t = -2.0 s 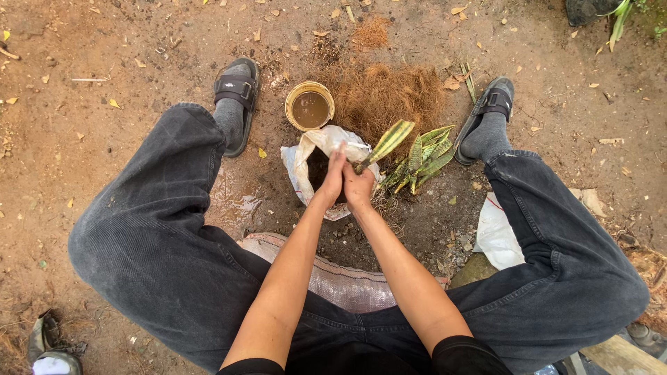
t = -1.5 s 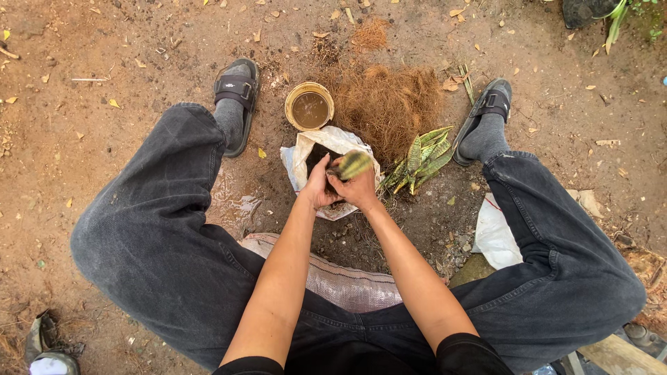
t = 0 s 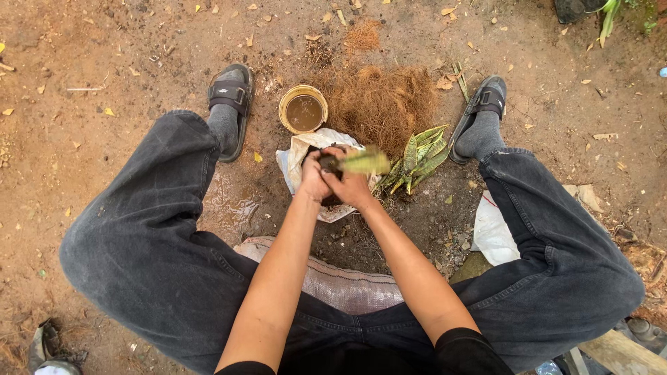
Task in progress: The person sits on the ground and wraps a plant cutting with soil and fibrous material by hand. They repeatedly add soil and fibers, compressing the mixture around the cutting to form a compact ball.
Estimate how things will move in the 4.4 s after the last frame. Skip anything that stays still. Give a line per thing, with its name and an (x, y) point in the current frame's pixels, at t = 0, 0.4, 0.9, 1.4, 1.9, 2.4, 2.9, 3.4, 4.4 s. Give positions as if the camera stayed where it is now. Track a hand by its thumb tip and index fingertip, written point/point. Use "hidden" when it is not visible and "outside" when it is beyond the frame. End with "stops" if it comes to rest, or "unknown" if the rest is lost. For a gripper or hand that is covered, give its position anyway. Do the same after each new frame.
snake plant cutting with soil ball: (339, 164) (320, 151) (329, 153) (319, 139) (320, 153) (316, 157) (324, 163) (333, 165) (341, 167)
left hand: (317, 153)/(332, 153) (304, 141)/(322, 141) (317, 141)/(332, 144) (310, 141)/(325, 132) (313, 141)/(327, 146) (303, 145)/(315, 149) (306, 149)/(316, 157) (309, 151)/(325, 155) (314, 155)/(327, 160)
right hand: (326, 172)/(329, 157) (329, 211)/(324, 185) (332, 193)/(330, 188) (315, 199)/(311, 176) (317, 184)/(313, 171) (339, 173)/(334, 168) (344, 167)/(339, 155) (320, 174)/(323, 169) (329, 169)/(331, 165)

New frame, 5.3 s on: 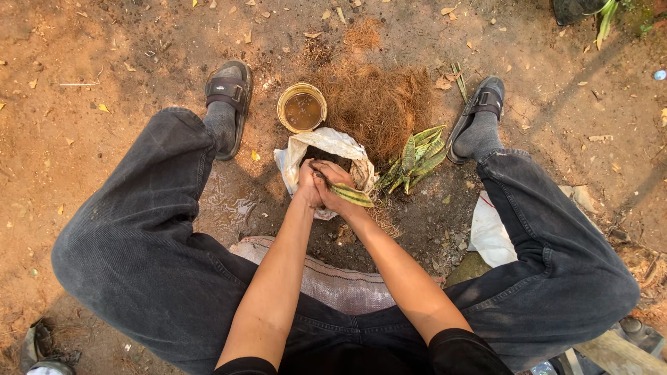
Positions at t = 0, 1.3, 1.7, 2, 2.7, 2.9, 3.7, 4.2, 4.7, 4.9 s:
snake plant cutting with soil ball: (333, 185) (331, 167) (325, 158) (316, 154) (319, 153) (319, 153) (333, 145) (321, 148) (308, 150) (326, 156)
left hand: (312, 155)/(321, 162) (310, 155)/(324, 161) (307, 141)/(326, 143) (301, 137)/(327, 140) (304, 137)/(326, 139) (301, 139)/(326, 141) (312, 137)/(328, 139) (302, 137)/(312, 135) (284, 137)/(304, 143) (299, 138)/(309, 145)
right hand: (316, 176)/(315, 165) (347, 172)/(336, 158) (329, 178)/(331, 166) (325, 171)/(327, 147) (323, 195)/(330, 193) (318, 182)/(313, 160) (335, 163)/(325, 169) (346, 158)/(337, 166) (360, 148)/(348, 148) (355, 147)/(347, 143)

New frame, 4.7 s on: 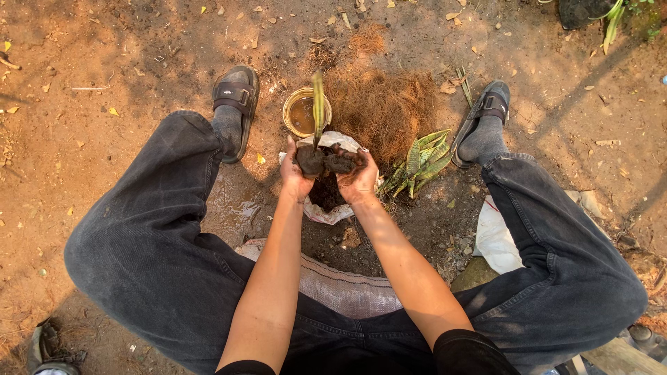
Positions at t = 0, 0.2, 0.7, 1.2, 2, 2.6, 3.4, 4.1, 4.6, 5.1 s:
snake plant cutting with soil ball: (312, 152) (330, 158) (340, 160) (327, 156) (342, 164) (335, 159) (333, 165) (325, 167) (323, 157) (325, 155)
left hand: (288, 139)/(308, 144) (303, 140)/(313, 147) (315, 143)/(327, 139) (322, 144)/(337, 152) (315, 144)/(336, 158) (307, 142)/(330, 149) (309, 145)/(329, 152) (314, 147)/(327, 155) (308, 140)/(327, 146) (308, 136)/(323, 141)
right hand: (364, 151)/(352, 150) (359, 149)/(351, 145) (323, 161)/(328, 159) (322, 168)/(329, 150) (324, 160)/(329, 151) (328, 151)/(329, 144) (327, 163)/(332, 148) (318, 175)/(320, 166) (349, 150)/(343, 134) (311, 208)/(315, 182)

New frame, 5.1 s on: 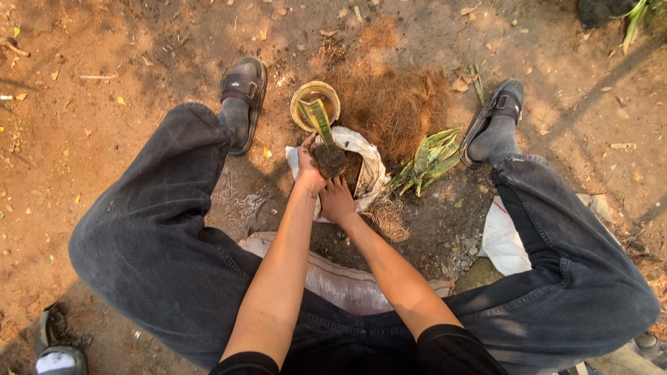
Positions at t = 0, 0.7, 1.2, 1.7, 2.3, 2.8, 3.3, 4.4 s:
snake plant cutting with soil ball: (328, 153) (324, 156) (330, 166) (338, 168) (342, 169) (345, 158) (336, 162) (338, 159)
left hand: (311, 134)/(326, 139) (306, 138)/(317, 140) (310, 139)/(333, 155) (318, 145)/(332, 157) (327, 142)/(339, 152) (328, 137)/(339, 156) (320, 134)/(338, 147) (324, 138)/(342, 150)
right hand: (314, 206)/(319, 181) (349, 173)/(343, 169) (343, 157)/(337, 151) (330, 161)/(332, 157) (337, 155)/(338, 157) (336, 162)/(341, 147) (335, 160)/(333, 147) (337, 159)/(340, 144)

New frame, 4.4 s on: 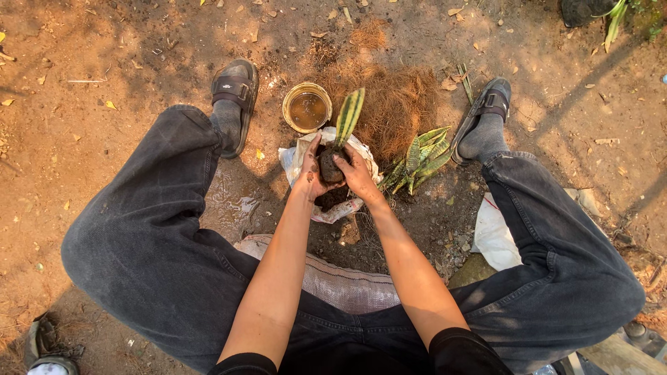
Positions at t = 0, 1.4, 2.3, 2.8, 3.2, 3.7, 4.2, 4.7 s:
snake plant cutting with soil ball: (333, 156) (340, 153) (319, 149) (322, 154) (318, 153) (320, 155) (326, 156) (328, 167)
left hand: (319, 136)/(337, 148) (319, 137)/(336, 150) (301, 131)/(317, 132) (303, 138)/(321, 141) (302, 139)/(316, 138) (302, 137)/(317, 138) (302, 133)/(317, 138) (305, 135)/(329, 155)
right hand: (332, 157)/(335, 142) (331, 157)/(333, 148) (320, 200)/(318, 179) (330, 177)/(330, 179) (341, 174)/(334, 173) (343, 164)/(335, 172) (343, 154)/(343, 142) (329, 180)/(325, 156)

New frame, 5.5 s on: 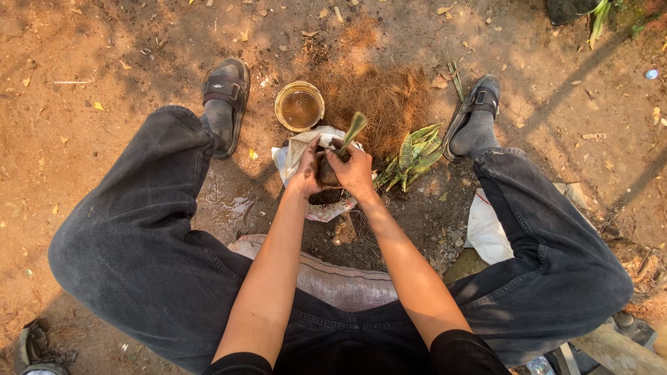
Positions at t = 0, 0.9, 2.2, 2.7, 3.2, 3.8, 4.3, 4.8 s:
snake plant cutting with soil ball: (332, 164) (338, 153) (345, 160) (350, 158) (354, 149) (338, 128) (365, 142) (361, 131)
left hand: (317, 137)/(333, 151) (318, 133)/(335, 148) (322, 135)/(337, 145) (328, 133)/(353, 146) (335, 124)/(340, 125) (313, 101)/(337, 117) (355, 118)/(344, 102) (340, 116)/(349, 118)
right hand: (326, 157)/(329, 144) (346, 145)/(337, 139) (337, 150)/(343, 143) (349, 148)/(345, 143) (343, 145)/(342, 145) (378, 125)/(371, 116) (380, 133)/(362, 128) (383, 132)/(365, 124)

